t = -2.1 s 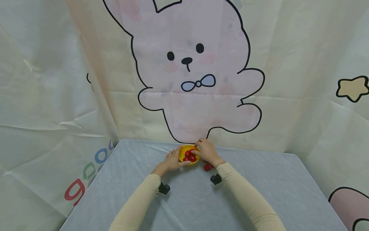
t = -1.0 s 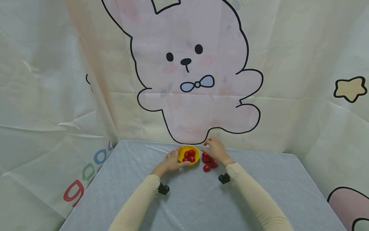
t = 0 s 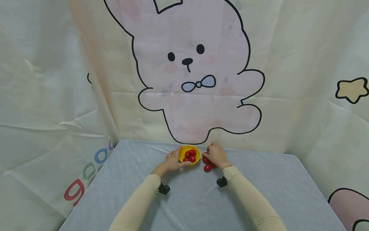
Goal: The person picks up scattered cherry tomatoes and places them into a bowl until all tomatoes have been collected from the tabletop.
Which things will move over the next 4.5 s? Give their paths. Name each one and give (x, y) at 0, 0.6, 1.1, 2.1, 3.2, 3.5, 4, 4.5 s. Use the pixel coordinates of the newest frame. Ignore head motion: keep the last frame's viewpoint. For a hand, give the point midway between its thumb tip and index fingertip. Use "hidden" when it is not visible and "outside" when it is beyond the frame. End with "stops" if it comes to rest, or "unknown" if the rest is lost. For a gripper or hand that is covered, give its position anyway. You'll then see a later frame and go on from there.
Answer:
red cherry tomato: (205, 155) (206, 153) (206, 154) (207, 150) (201, 148) (196, 149) (193, 151) (190, 152)
right hand: (208, 155) (208, 157) (208, 156) (209, 153) (203, 150) (198, 151) (194, 153) (192, 153)

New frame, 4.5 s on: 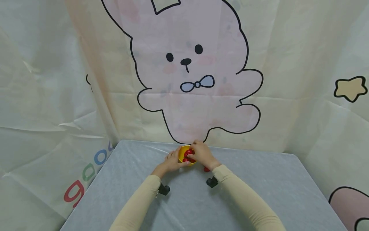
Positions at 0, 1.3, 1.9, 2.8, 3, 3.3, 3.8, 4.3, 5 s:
right hand: (191, 154) (197, 153) (205, 153) (214, 157) (215, 158) (216, 163) (217, 168) stops

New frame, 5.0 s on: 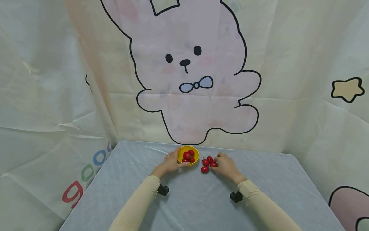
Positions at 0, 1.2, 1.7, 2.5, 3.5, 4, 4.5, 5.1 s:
red cherry tomato: (213, 164) (214, 160) (209, 153) (196, 151) (193, 156) stops
right hand: (215, 168) (216, 162) (211, 155) (197, 153) (194, 159) (194, 158) (198, 155) (207, 155)

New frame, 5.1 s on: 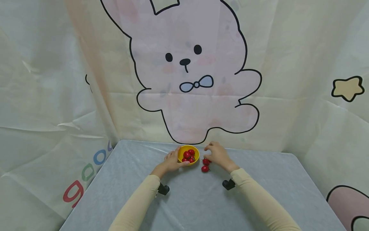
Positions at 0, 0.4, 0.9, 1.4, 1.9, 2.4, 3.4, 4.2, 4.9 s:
right hand: (207, 154) (211, 156) (213, 160) (212, 160) (214, 162) (217, 165) (213, 162) (215, 163) (217, 164)

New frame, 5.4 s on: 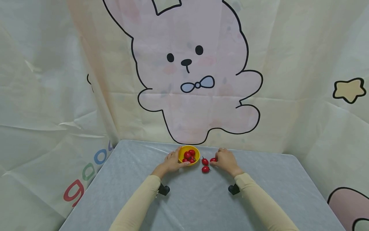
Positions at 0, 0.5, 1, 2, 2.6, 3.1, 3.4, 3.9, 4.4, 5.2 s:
red cherry tomato: (213, 160) (214, 157) (208, 152) (196, 151) (186, 151) (185, 151) (184, 152) (183, 152) (182, 155) (182, 156)
right hand: (217, 164) (217, 160) (211, 156) (197, 154) (187, 153) (185, 153) (185, 154) (184, 153) (184, 153) (201, 149)

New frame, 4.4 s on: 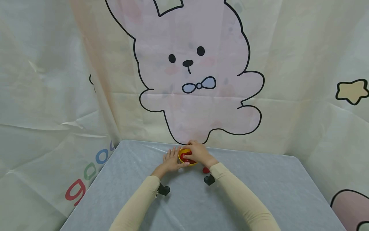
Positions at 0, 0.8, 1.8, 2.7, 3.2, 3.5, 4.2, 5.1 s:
red cherry tomato: (206, 171) (206, 171) (206, 171) (206, 170) (207, 169) (208, 162) (203, 152) (189, 147)
right hand: (185, 154) (202, 150) (209, 168) (208, 174) (209, 173) (209, 166) (204, 155) (190, 149)

